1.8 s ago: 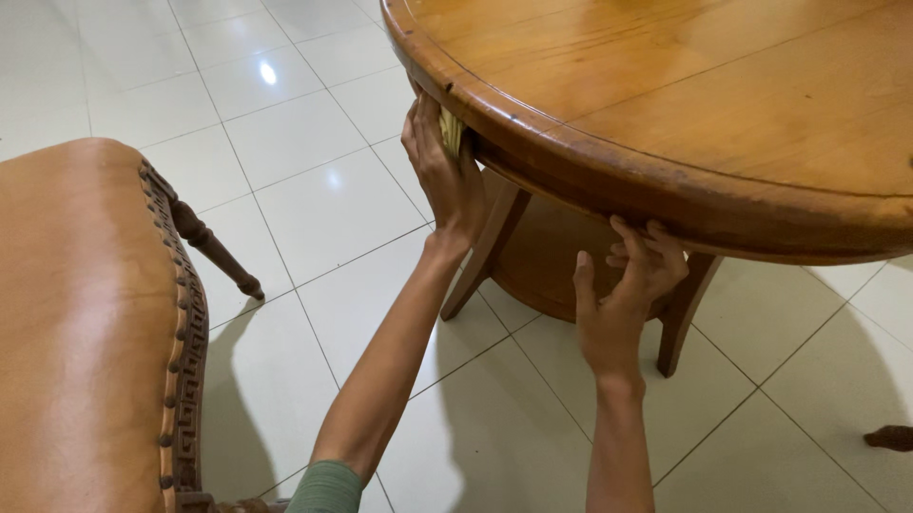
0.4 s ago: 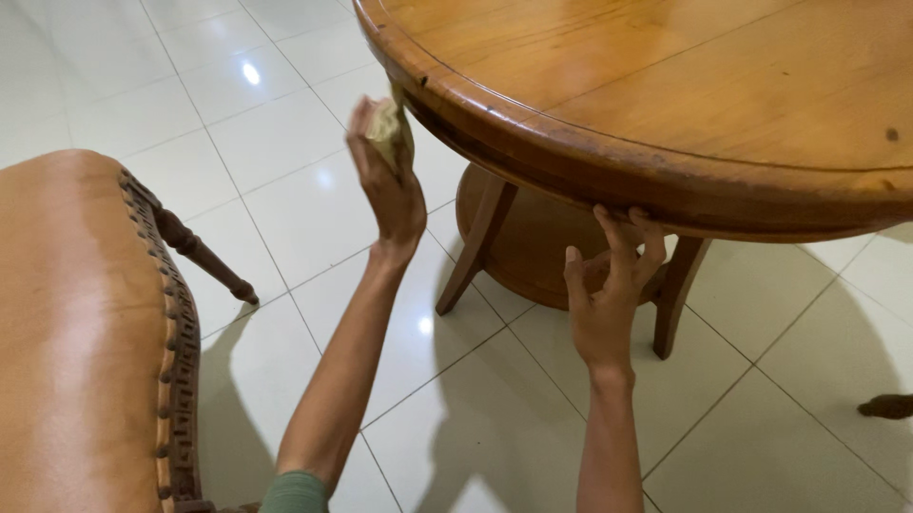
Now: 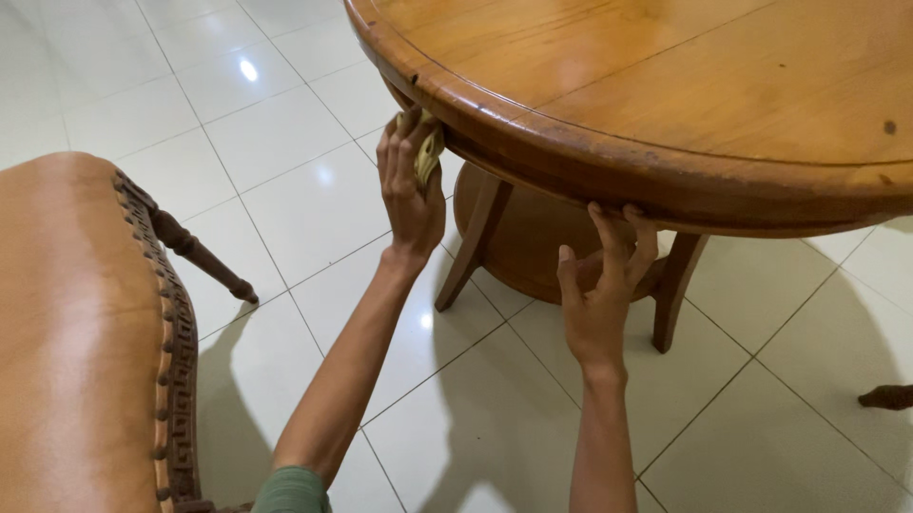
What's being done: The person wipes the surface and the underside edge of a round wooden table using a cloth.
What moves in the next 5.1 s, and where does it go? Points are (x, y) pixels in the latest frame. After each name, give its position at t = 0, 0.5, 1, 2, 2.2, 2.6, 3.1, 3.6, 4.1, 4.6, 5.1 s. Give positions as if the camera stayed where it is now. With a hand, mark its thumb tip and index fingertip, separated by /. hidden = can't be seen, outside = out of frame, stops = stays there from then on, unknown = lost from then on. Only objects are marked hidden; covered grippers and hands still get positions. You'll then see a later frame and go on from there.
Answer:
folded yellow cloth: (425, 147) (488, 198) (451, 188) (568, 237) (513, 214) (437, 188) (519, 191) (544, 203) (597, 233) (627, 262) (657, 297)
left hand: (427, 159)/(430, 120) (497, 206)/(494, 177) (476, 199)/(454, 167) (593, 252)/(589, 218) (541, 223)/(528, 198) (423, 182)/(414, 160) (539, 198)/(482, 148) (559, 196)/(518, 152) (615, 251)/(605, 193) (666, 286)/(684, 243) (683, 315)/(689, 270)
right hand: (562, 251)/(592, 207) (562, 249)/(592, 207) (578, 258)/(599, 214) (602, 258)/(650, 219) (618, 263)/(668, 224) (634, 262)/(686, 228) (632, 270)/(678, 243) (629, 270)/(674, 241) (653, 285)/(700, 249) (679, 288)/(687, 263) (696, 295)/(665, 278)

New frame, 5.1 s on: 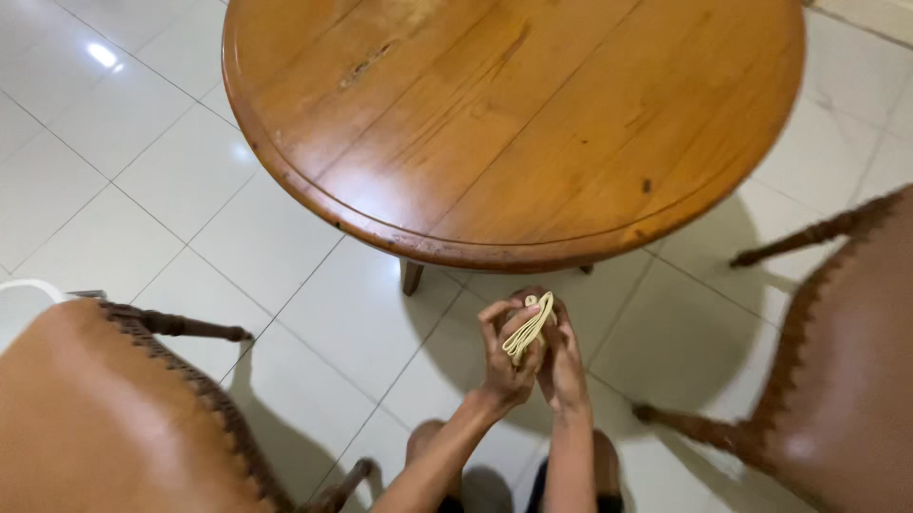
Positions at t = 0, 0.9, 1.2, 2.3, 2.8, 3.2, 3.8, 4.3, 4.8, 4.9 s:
folded yellow cloth: (528, 326) hidden hidden hidden outside outside outside outside outside outside

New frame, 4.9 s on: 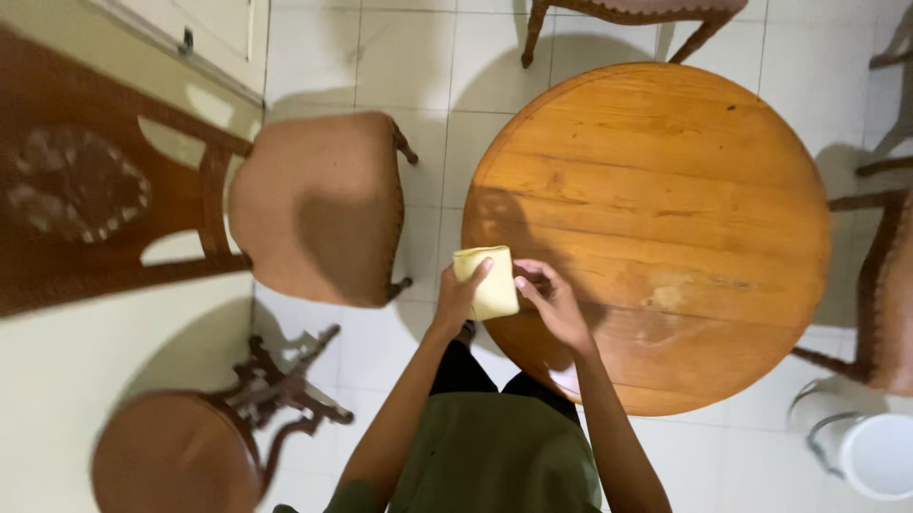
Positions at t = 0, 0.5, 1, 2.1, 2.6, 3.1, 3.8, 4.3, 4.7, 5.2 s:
folded yellow cloth: (486, 282) (476, 241) (433, 139) (470, 100) (476, 109) (473, 102) (498, 106) (486, 109) (474, 111) (474, 112)
left hand: (488, 262)/(489, 259) (481, 231)/(482, 207) (439, 143)/(445, 133) (465, 107)/(481, 90) (479, 111)/(487, 106) (475, 107)/(485, 99) (498, 113)/(508, 108) (488, 115)/(493, 112) (477, 119)/(483, 116) (477, 121)/(483, 117)
right hand: (520, 284)/(518, 269) (497, 237)/(499, 231) (492, 171)/(498, 162) (457, 122)/(477, 115) (459, 125)/(479, 120) (463, 128)/(483, 120) (460, 128)/(479, 120) (463, 129)/(484, 121) (467, 126)/(488, 120) (475, 123)/(496, 117)

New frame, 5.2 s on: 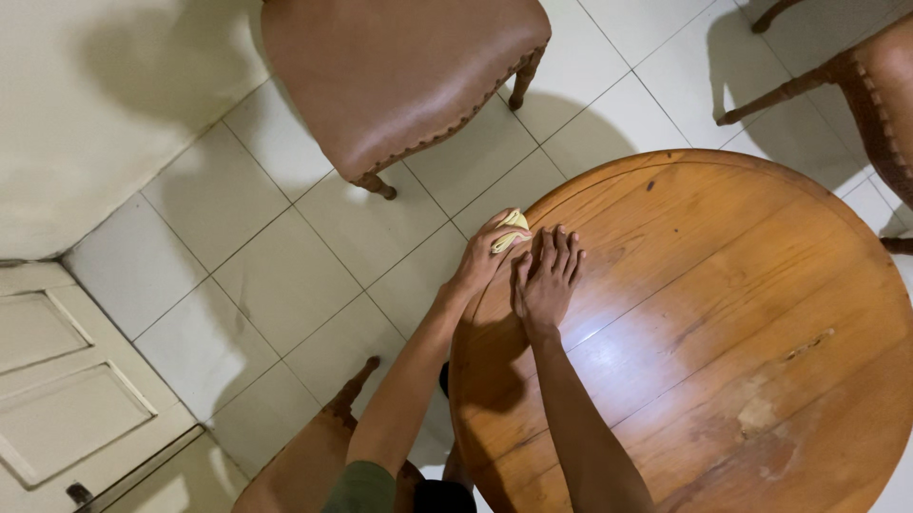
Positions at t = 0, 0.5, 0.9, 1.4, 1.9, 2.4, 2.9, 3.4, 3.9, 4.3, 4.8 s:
folded yellow cloth: (509, 231) (500, 228) (531, 217) (568, 213) (550, 218) (533, 218) (524, 222) (515, 221) (513, 208) (506, 205) (513, 195)
left hand: (520, 241)/(526, 231) (506, 234)/(515, 223) (533, 223)/(542, 206) (571, 228)/(585, 217) (553, 231)/(564, 224) (532, 231)/(546, 222) (523, 233)/(538, 224) (511, 234)/(528, 223) (518, 219)/(529, 209) (513, 216)/(521, 206) (520, 208)/(528, 196)
right hand: (527, 255)/(547, 227) (493, 277)/(516, 249) (535, 263)/(562, 237) (530, 269)/(555, 245) (538, 265)/(564, 241) (544, 253)/(571, 231) (553, 245)/(581, 222) (568, 231)/(596, 209) (590, 203)/(621, 181) (595, 189)/(629, 166) (537, 221)/(562, 187)

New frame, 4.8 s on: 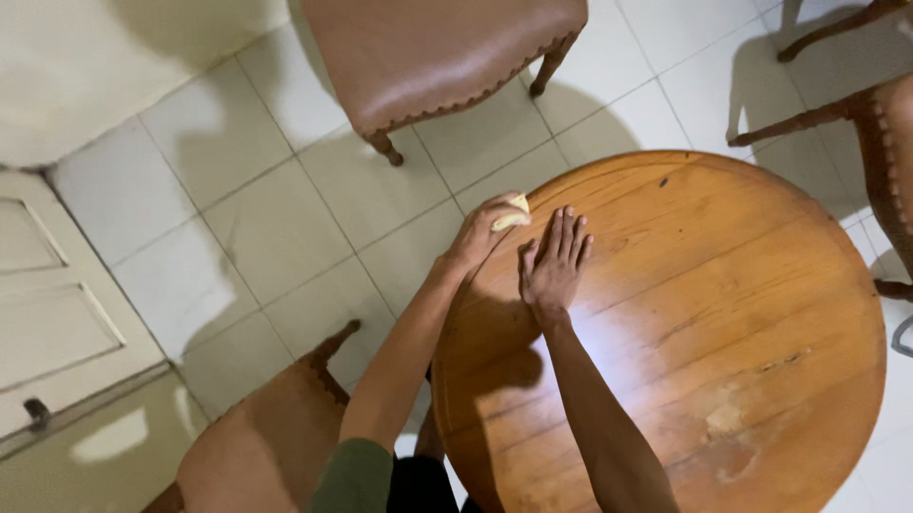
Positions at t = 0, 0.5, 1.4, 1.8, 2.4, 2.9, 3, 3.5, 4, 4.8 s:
folded yellow cloth: (511, 212) (509, 213) (487, 236) (486, 223) (488, 225) (480, 238) (482, 247) (483, 274) (489, 270) (487, 323)
left hand: (516, 227)/(526, 216) (517, 223)/(523, 213) (494, 247)/(498, 234) (492, 234)/(496, 221) (496, 236)/(499, 222) (489, 244)/(493, 235) (490, 251)/(491, 241) (492, 276)/(495, 268) (493, 277)/(499, 265) (490, 328)/(496, 315)
right hand: (532, 242)/(561, 209) (537, 235)/(569, 202) (535, 229)/(567, 195) (546, 202)/(581, 167) (514, 252)/(523, 220) (525, 228)/(536, 194) (524, 228)/(536, 195) (533, 223)/(552, 188) (514, 275)/(518, 245) (513, 262)/(514, 229)

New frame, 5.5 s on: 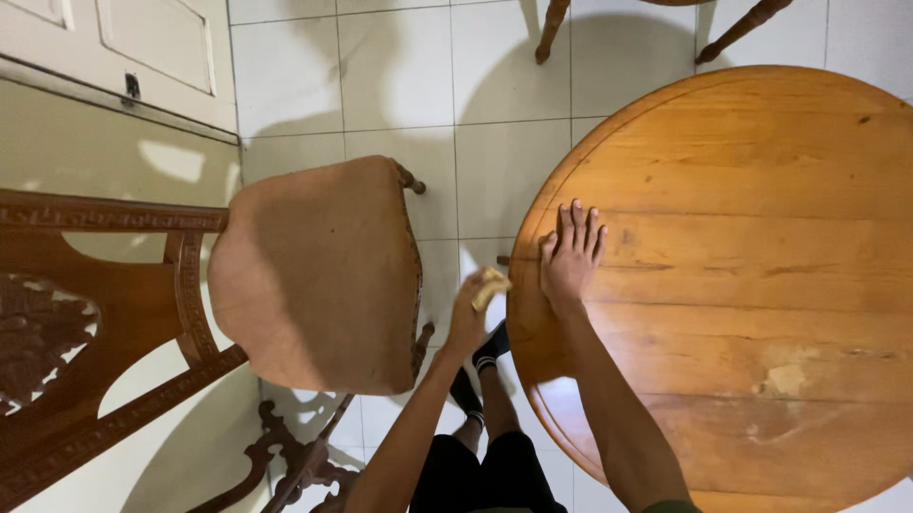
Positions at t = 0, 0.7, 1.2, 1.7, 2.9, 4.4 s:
folded yellow cloth: (489, 288) (527, 228) (527, 211) (580, 183) (570, 188) (569, 189)
left hand: (498, 297)/(510, 289) (526, 236)/(540, 216) (523, 213)/(531, 198) (579, 193)/(597, 172) (568, 201)/(585, 179) (560, 205)/(585, 188)
right hand: (554, 237)/(567, 207) (553, 234)/(568, 206) (579, 219)/(596, 194) (592, 213)/(612, 188) (589, 205)/(607, 185) (591, 205)/(610, 186)

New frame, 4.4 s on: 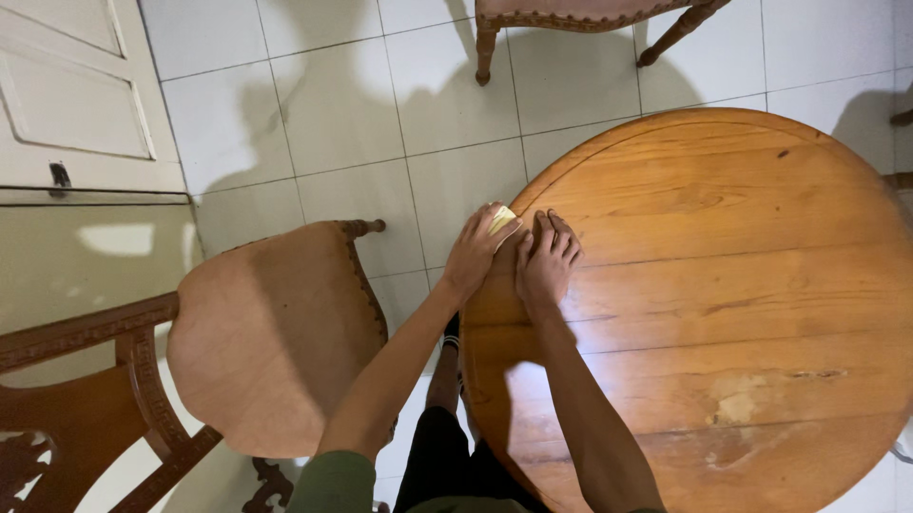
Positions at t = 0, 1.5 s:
folded yellow cloth: (502, 222) (428, 237)
left hand: (497, 240)/(517, 219) (423, 250)/(435, 222)
right hand: (527, 235)/(542, 212) (540, 190)/(560, 173)

